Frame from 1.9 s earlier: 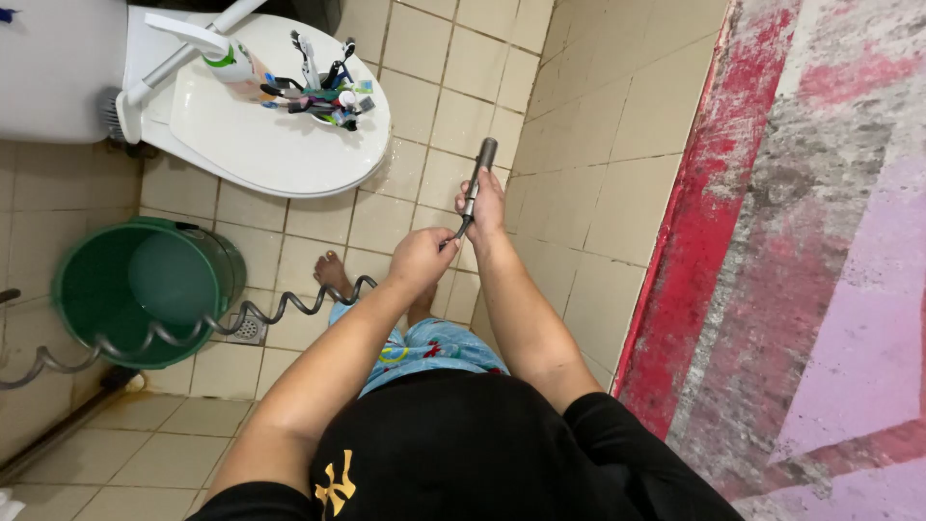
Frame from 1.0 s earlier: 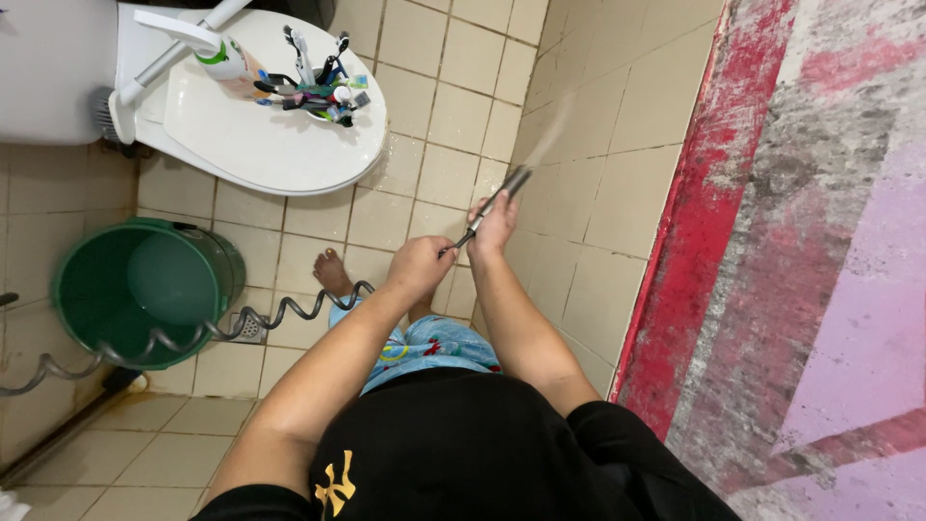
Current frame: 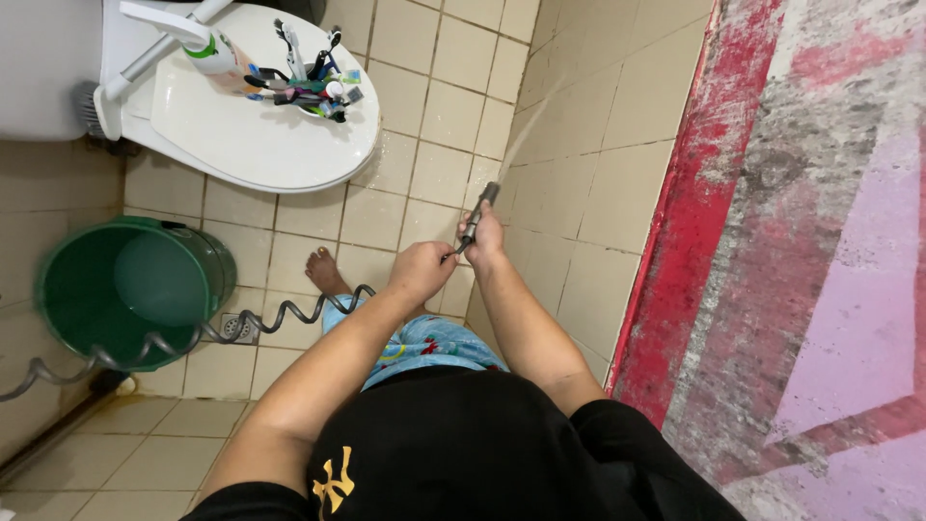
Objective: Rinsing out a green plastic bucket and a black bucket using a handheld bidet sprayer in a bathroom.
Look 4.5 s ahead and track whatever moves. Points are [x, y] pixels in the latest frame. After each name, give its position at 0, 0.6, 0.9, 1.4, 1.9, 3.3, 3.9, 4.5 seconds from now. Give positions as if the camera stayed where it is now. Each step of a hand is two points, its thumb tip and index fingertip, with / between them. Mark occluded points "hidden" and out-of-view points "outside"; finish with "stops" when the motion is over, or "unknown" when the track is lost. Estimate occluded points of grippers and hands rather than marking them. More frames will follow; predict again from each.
handheld bidet sprayer with coiled hose: [479, 213] [517, 169] [523, 176] [494, 201] [449, 253] [371, 281] [303, 369] [213, 476]
left hand: [457, 257]/[454, 258] [469, 243]/[465, 244] [468, 244]/[465, 244] [459, 260]/[455, 262] [444, 297]/[443, 293] [317, 406]/[313, 399] [319, 450]/[317, 449] [301, 475]/[299, 474]
right hand: [486, 199]/[475, 207] [520, 167]/[512, 167] [527, 173]/[519, 168] [501, 190]/[493, 193] [450, 235]/[443, 249] [363, 296]/[372, 289] [308, 381]/[312, 374] [224, 481]/[218, 480]

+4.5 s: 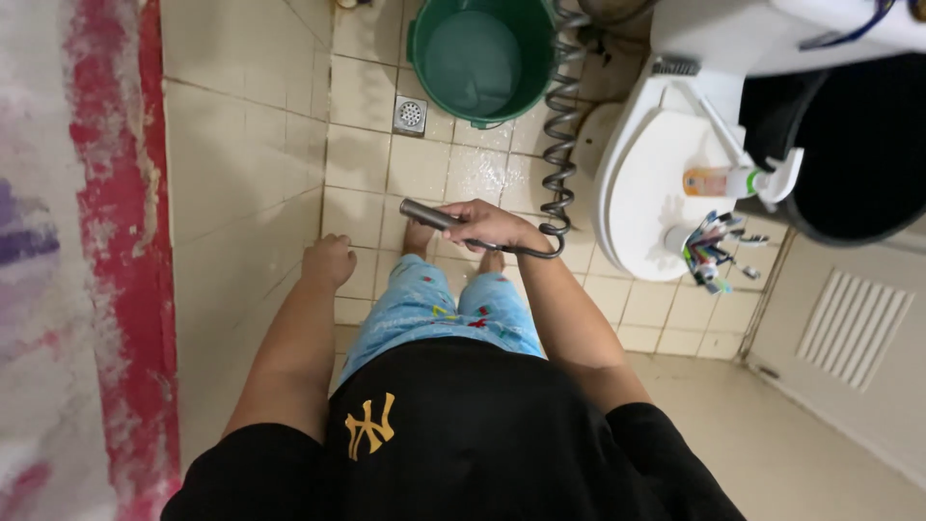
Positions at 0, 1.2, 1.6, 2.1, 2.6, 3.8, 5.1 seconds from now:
handheld bidet sprayer with coiled hose: [438, 220] [491, 221] [493, 210] [493, 186] [502, 184] [484, 247] [435, 302]
left hand: [351, 252]/[344, 245] [418, 330]/[409, 323] [428, 335]/[419, 327] [425, 309]/[413, 300] [432, 246]/[396, 236] [403, 258]/[369, 254] [397, 305]/[369, 304]
right hand: [444, 238]/[423, 218] [485, 230]/[480, 223] [488, 220]/[481, 210] [486, 197]/[482, 184] [495, 193]/[490, 181] [496, 259]/[471, 240] [444, 308]/[422, 298]

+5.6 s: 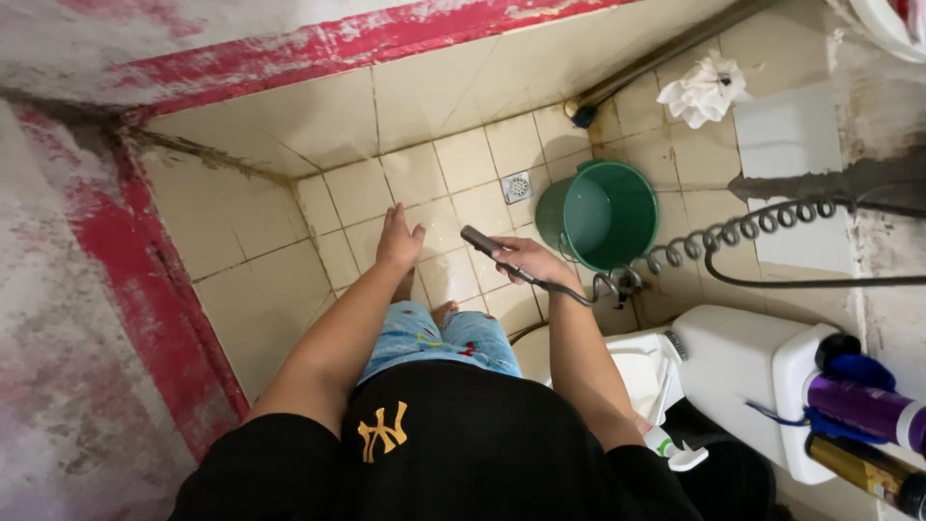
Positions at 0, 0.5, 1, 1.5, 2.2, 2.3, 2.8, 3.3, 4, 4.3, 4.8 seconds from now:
handheld bidet sprayer with coiled hose: [492, 250] [473, 247] [479, 267] [485, 295] [504, 296] [507, 296] [500, 320] [493, 306] [523, 282] [511, 294] [547, 280]
left hand: [423, 225]/[397, 201] [399, 241]/[371, 224] [418, 284]/[390, 270] [420, 307]/[390, 295] [430, 320]/[402, 307] [432, 322]/[404, 309] [434, 327]/[408, 311] [428, 327]/[400, 313] [434, 320]/[407, 305] [439, 318]/[413, 301] [443, 316]/[421, 298]
right hand: [495, 253]/[482, 239] [475, 250]/[458, 237] [486, 272]/[465, 258] [486, 298]/[466, 283] [513, 299]/[492, 284] [511, 298]/[494, 283] [500, 328]/[487, 320] [493, 311]/[481, 301] [518, 284]/[511, 280] [509, 295]/[501, 287] [541, 279]/[537, 273]

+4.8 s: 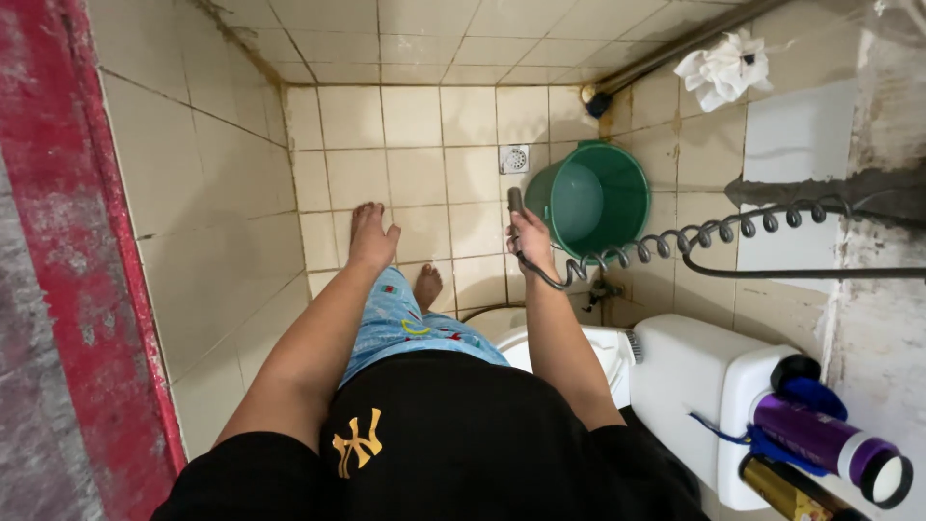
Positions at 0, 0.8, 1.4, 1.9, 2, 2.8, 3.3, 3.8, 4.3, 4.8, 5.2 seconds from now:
handheld bidet sprayer with coiled hose: [517, 217] [513, 235] [548, 233] [515, 227] [529, 221] [518, 229] [553, 228] [542, 251] [536, 279] [564, 329] [591, 351]
left hand: [397, 224]/[378, 201] [425, 224]/[408, 201] [425, 226]/[409, 203] [423, 225]/[406, 201] [422, 226]/[406, 201] [421, 225]/[406, 201] [425, 225]/[409, 203] [428, 228]/[414, 207] [431, 230]/[417, 210] [446, 241]/[436, 218] [464, 229]/[457, 208]
right hand: [511, 213]/[509, 208] [514, 232]/[508, 220] [545, 229]/[547, 223] [517, 230]/[514, 214] [529, 223]/[527, 203] [519, 228]/[516, 215] [553, 224]/[557, 216] [545, 249]/[543, 239] [539, 277]/[533, 272] [563, 334]/[562, 336] [579, 347]/[575, 360]

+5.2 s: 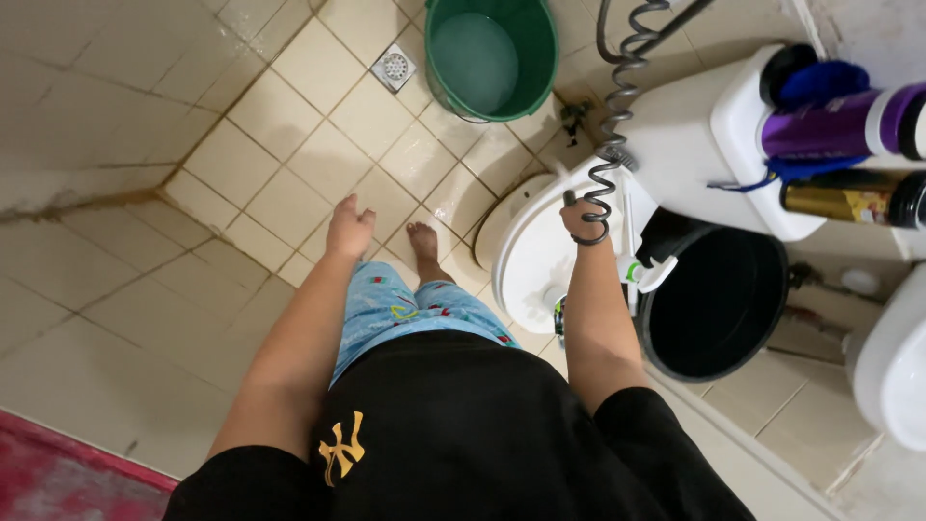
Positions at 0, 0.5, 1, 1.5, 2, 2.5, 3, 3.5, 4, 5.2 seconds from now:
handheld bidet sprayer with coiled hose: [573, 208] [484, 224] [497, 231] [456, 280] [437, 298] [473, 340] [500, 364] [513, 378] [534, 392] [521, 410]
left hand: [371, 208]/[352, 192] [344, 192]/[327, 173] [327, 187]/[311, 169] [394, 206]/[392, 183] [459, 300]/[482, 292] [444, 318]/[438, 315] [465, 351]/[461, 349] [480, 360]/[477, 359] [497, 374]/[493, 368] [506, 376]/[500, 373]
right hand: [560, 214]/[564, 227] [482, 223]/[481, 227] [484, 231]/[491, 244] [456, 260]/[455, 266] [452, 291]/[450, 293] [466, 328]/[473, 330] [493, 354]/[502, 352] [509, 368]/[516, 369] [528, 381]/[535, 386] [515, 399]/[515, 402]

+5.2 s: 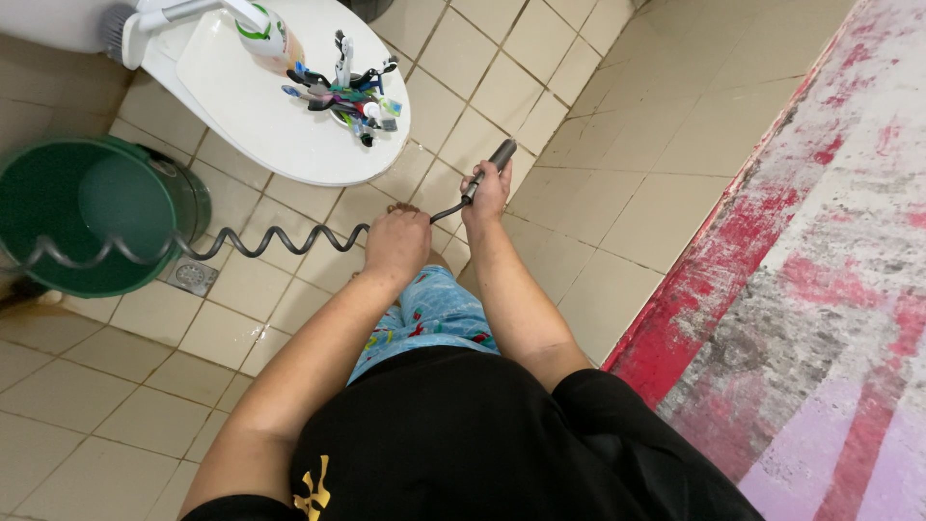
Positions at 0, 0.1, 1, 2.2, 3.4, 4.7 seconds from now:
handheld bidet sprayer with coiled hose: [488, 169] [491, 167] [496, 166] [504, 192] [466, 208] [469, 105]
left hand: [423, 226]/[421, 232] [424, 227]/[422, 233] [429, 227]/[425, 233] [428, 234]/[425, 234] [429, 255]/[418, 258] [463, 151]/[451, 153]
right hand: [485, 161]/[495, 152] [485, 160]/[503, 146] [489, 159]/[514, 144] [503, 181]/[500, 185] [470, 192]/[463, 199] [469, 99]/[459, 92]

